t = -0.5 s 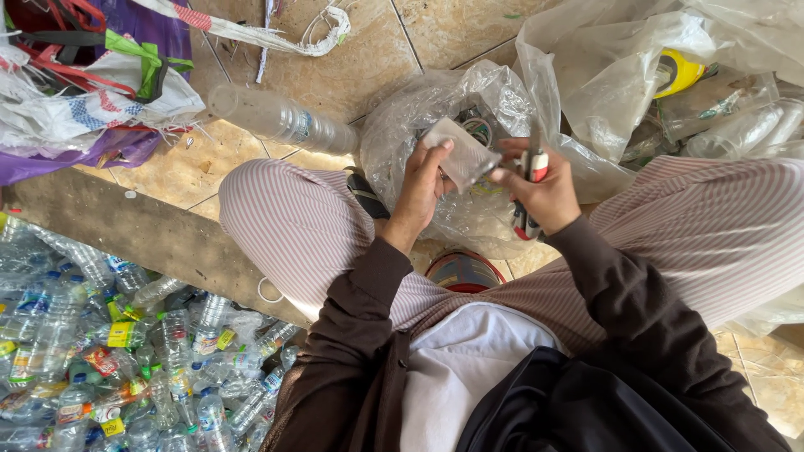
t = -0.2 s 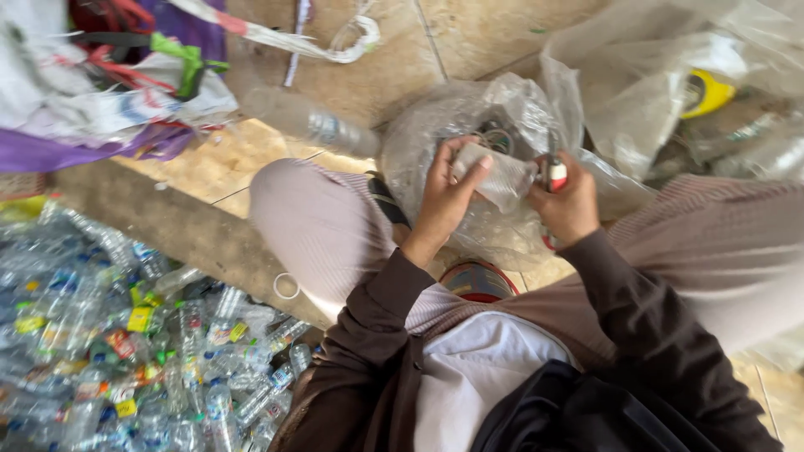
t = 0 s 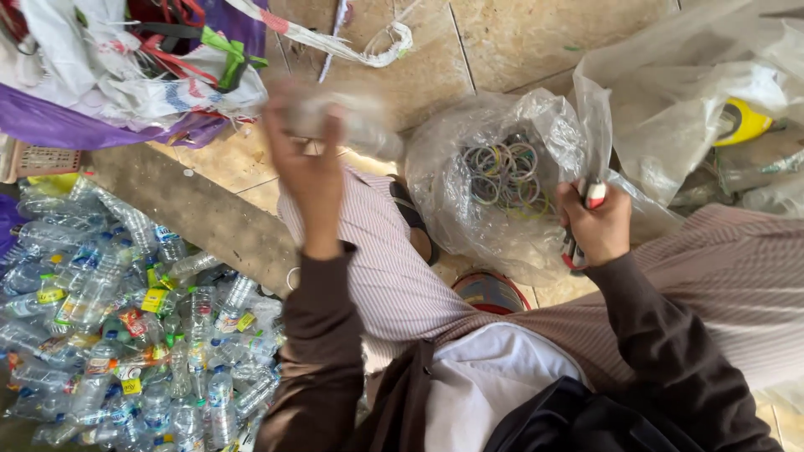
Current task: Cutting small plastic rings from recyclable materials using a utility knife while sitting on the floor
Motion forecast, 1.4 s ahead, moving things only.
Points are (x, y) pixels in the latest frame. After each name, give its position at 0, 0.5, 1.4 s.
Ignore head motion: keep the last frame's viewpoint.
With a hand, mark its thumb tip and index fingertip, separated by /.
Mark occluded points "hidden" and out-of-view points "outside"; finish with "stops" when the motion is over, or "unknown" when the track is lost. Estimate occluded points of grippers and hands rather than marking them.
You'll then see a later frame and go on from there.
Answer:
left hand: (347, 109)/(305, 86) (321, 110)/(299, 80) (411, 129)/(386, 89)
right hand: (559, 190)/(561, 202) (582, 173)/(560, 187) unknown

